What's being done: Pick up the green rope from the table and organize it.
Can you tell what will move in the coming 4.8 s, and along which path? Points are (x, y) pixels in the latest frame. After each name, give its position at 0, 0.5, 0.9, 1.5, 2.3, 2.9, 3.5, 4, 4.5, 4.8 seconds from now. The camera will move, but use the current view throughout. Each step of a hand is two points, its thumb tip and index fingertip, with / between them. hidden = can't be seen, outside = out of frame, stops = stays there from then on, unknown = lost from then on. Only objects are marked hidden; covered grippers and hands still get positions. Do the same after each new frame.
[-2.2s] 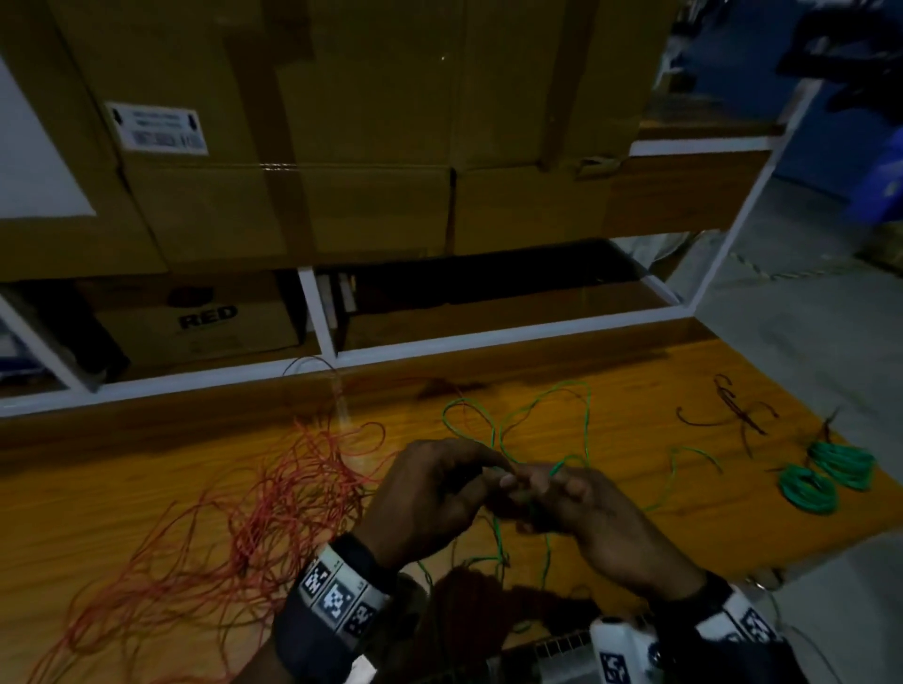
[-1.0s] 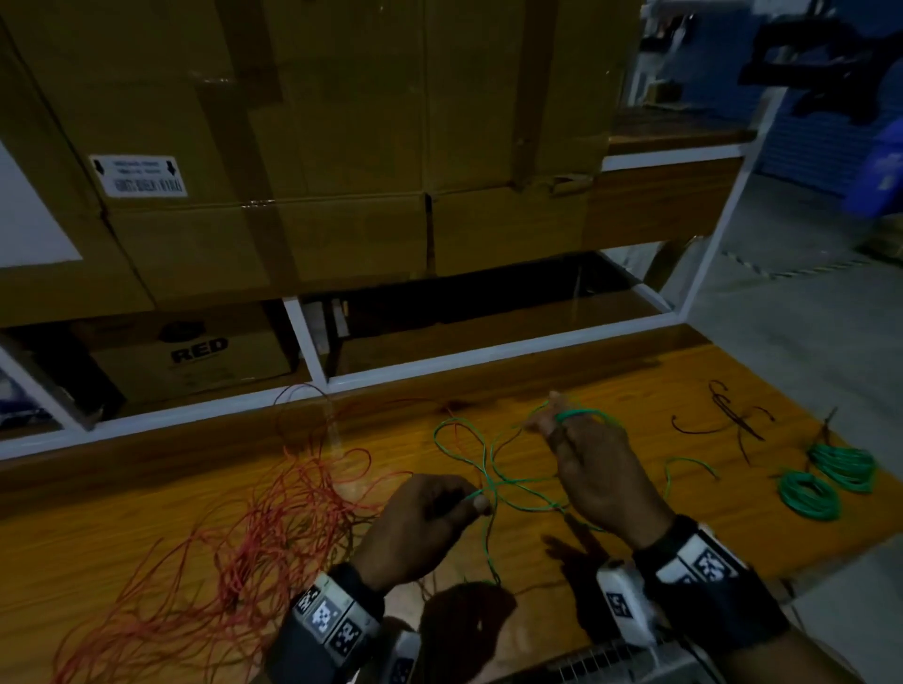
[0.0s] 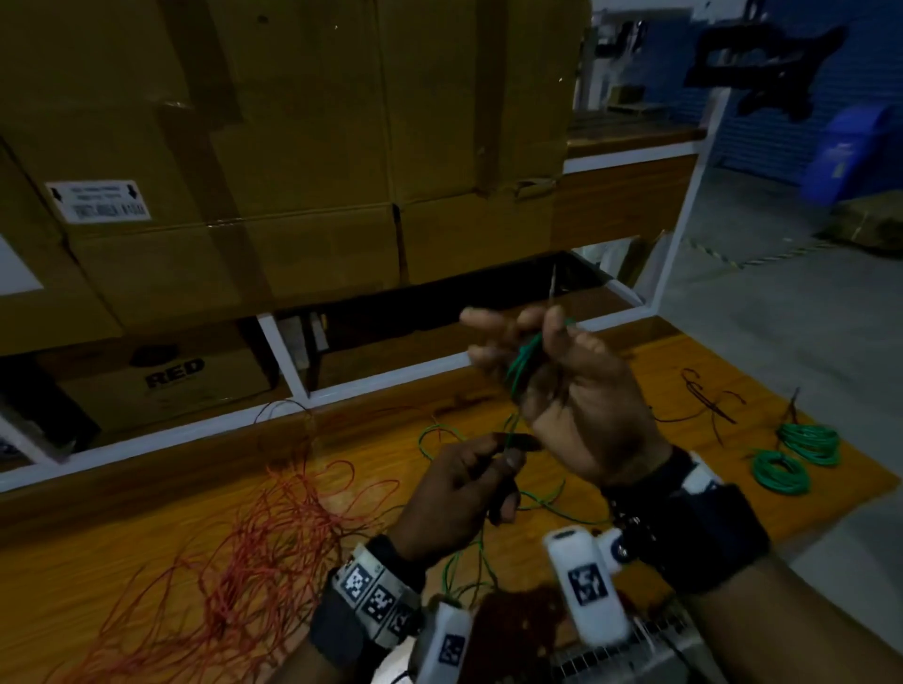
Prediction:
long thin green rope: (521, 378) (490, 474) (487, 432) (503, 420) (508, 411) (510, 454) (561, 462) (579, 449) (517, 491) (575, 410)
left hand: (517, 450)/(538, 454) (454, 445)/(466, 438) (465, 392)/(491, 399) (460, 451)/(469, 465) (510, 441)/(513, 472) (479, 463)/(491, 447) (481, 503)/(509, 491) (481, 455)/(496, 439) (507, 411)/(539, 426) (526, 481)/(513, 523)
right hand: (544, 318)/(513, 330) (487, 466)/(478, 513) (488, 401)/(464, 439) (492, 421)/(498, 450) (526, 348)/(503, 368) (493, 461)/(506, 524) (575, 438)/(595, 482) (632, 415)/(637, 451) (527, 488)/(526, 522) (601, 348)/(590, 350)

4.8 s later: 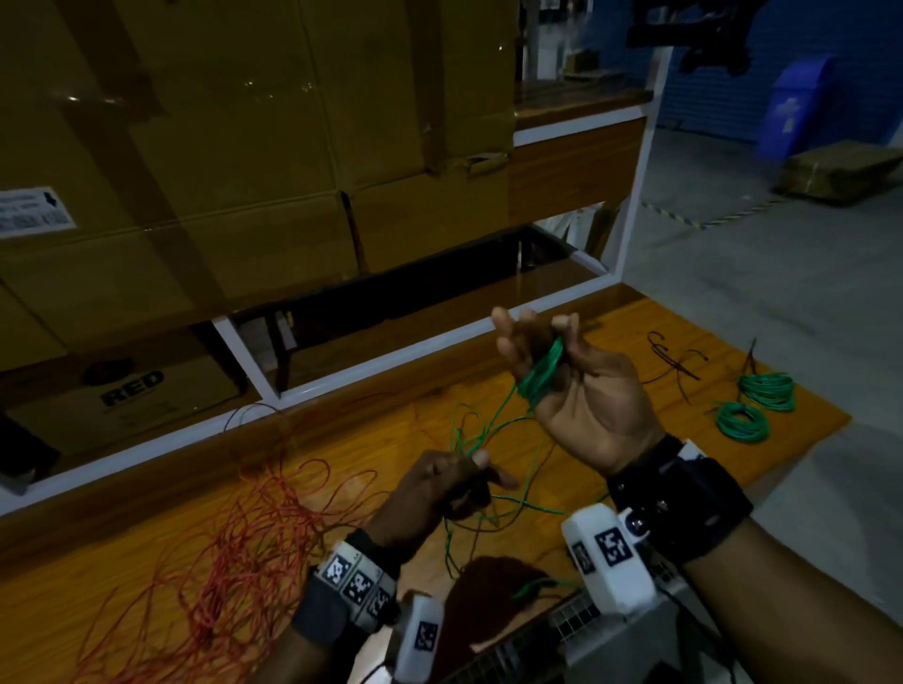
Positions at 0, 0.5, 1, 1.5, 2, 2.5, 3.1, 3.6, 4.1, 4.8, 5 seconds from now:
long thin green rope: (533, 384) (497, 448) (489, 462) (550, 380) (499, 482) (528, 430) (525, 445) (533, 389) (574, 368) (540, 407) (516, 412)
left hand: (493, 459)/(485, 501) (466, 445)/(468, 461) (478, 413)/(495, 425) (510, 474)/(521, 479) (457, 456)/(474, 449) (465, 445)/(488, 463) (418, 438)/(437, 442) (464, 464)/(472, 472) (444, 514)/(448, 537) (372, 431)/(379, 437) (408, 445)/(414, 438)
right hand: (553, 320)/(540, 323) (484, 450)/(501, 493) (496, 442)/(504, 488) (526, 383)/(509, 400) (486, 476)/(504, 528) (559, 368)/(543, 397) (518, 444)/(523, 484) (564, 331)/(551, 349) (601, 320)/(586, 329) (557, 359)/(535, 377) (535, 361)/(514, 375)

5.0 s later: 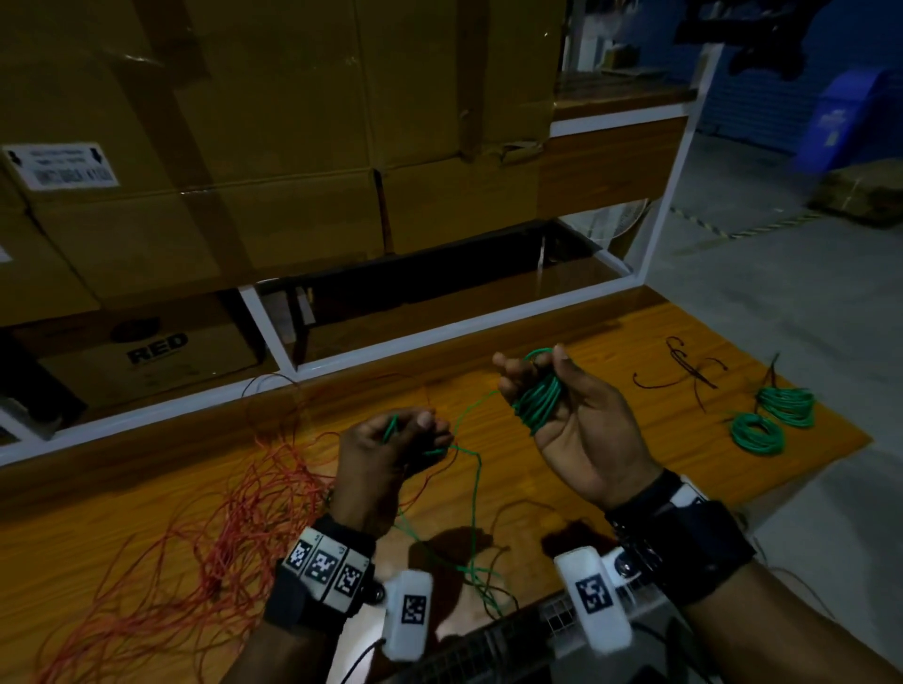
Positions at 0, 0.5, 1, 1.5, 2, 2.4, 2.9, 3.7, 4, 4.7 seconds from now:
long thin green rope: (535, 399) (484, 439) (504, 412) (517, 398) (522, 403) (529, 400) (525, 403) (521, 405) (518, 403) (527, 382)
left hand: (425, 423)/(430, 417) (435, 437)/(441, 415) (425, 455)/(429, 429) (388, 387)/(421, 411) (423, 463)/(418, 450) (422, 484)/(439, 492) (424, 478)/(419, 474) (400, 477)/(398, 453) (427, 484)/(432, 508) (359, 428)/(417, 469)
right hand: (559, 350)/(538, 362) (470, 449)/(497, 486) (487, 436)/(524, 443) (497, 422)/(536, 433) (500, 427)/(543, 437) (504, 410)/(536, 434) (499, 420)/(550, 435) (498, 419)/(538, 438) (494, 411)/(522, 430) (500, 390)/(537, 414)

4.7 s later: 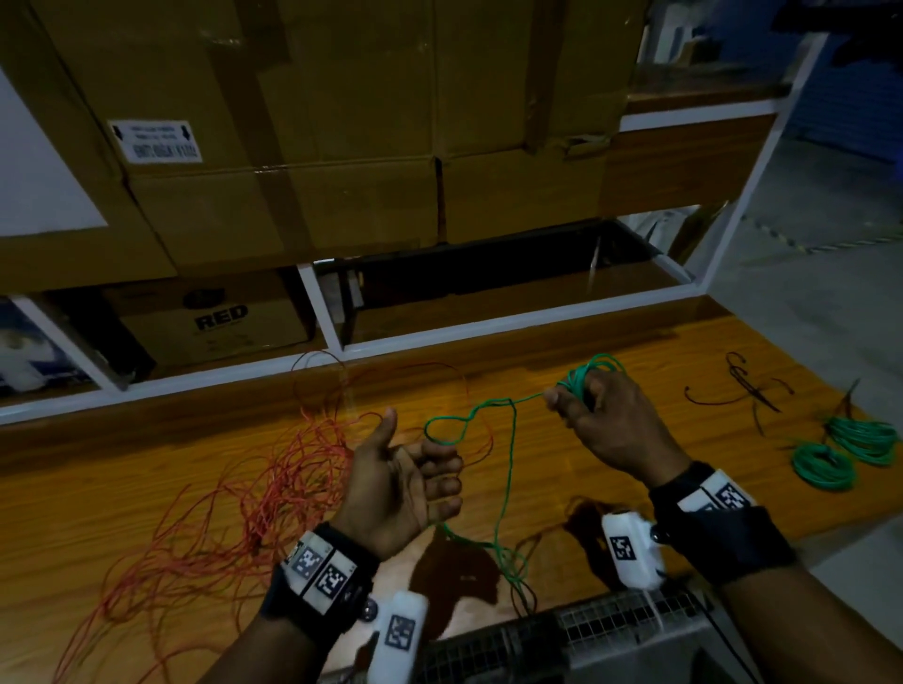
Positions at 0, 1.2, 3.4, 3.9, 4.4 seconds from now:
long thin green rope: (574, 382) (577, 389) hidden (573, 310) (513, 432)
left hand: (403, 409)/(456, 456) (443, 468)/(435, 465) unknown

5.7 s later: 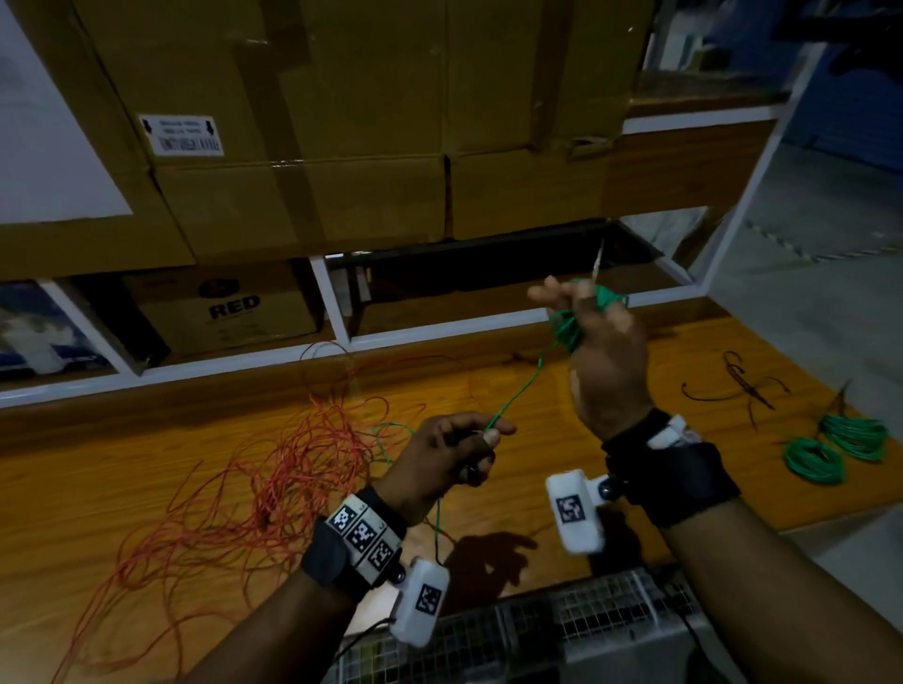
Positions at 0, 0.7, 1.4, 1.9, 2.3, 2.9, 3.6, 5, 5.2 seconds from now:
long thin green rope: (576, 319) (515, 415) (543, 366) (527, 441) (549, 419) (643, 356) (549, 379) (542, 428) (557, 431)
left hand: (494, 433)/(507, 431) (497, 432)/(504, 425) (483, 452)/(495, 442) (474, 449)/(482, 423) (443, 410)/(449, 420) (377, 456)/(391, 465) (321, 332)/(343, 323) (424, 370)/(506, 400) (401, 389)/(476, 405)
right hand: (584, 288)/(556, 293) (541, 374)/(535, 413) (517, 377)/(533, 402) (532, 427)/(545, 462) (571, 377)/(572, 419) (665, 321)/(657, 335) (568, 341)/(555, 363) (530, 424)/(559, 467) (547, 409)/(566, 450)

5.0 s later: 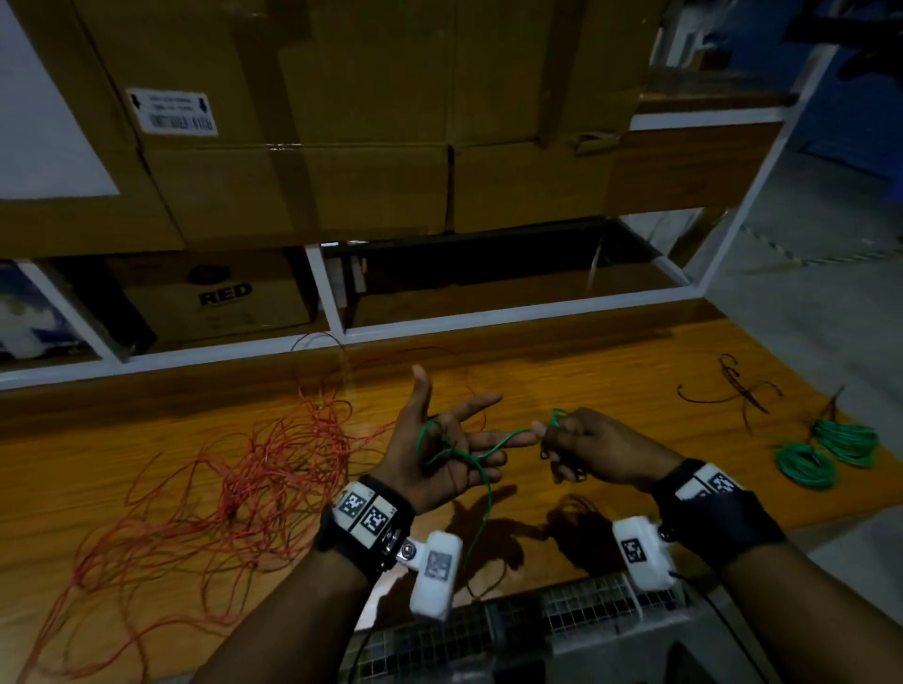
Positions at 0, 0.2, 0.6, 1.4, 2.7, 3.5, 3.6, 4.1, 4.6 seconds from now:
long thin green rope: (543, 430) (558, 433) (539, 412) (519, 388) (504, 430) (591, 304) (563, 338) (465, 436) (576, 343)
left hand: (424, 368)/(506, 400) (400, 387)/(475, 405) (475, 408)/(477, 400) (471, 367)/(473, 403) (441, 410)/(452, 397) (478, 420)/(487, 422) (463, 414)/(472, 422) (463, 364)/(463, 380) (476, 418)/(482, 424)
right hand: (531, 426)/(559, 469) (549, 411)/(567, 452) (564, 360)/(551, 394) (525, 348)/(498, 364) (477, 445)/(506, 483) (568, 304)/(549, 322) (538, 356)/(538, 367) (467, 440)/(455, 469) (556, 360)/(539, 377)

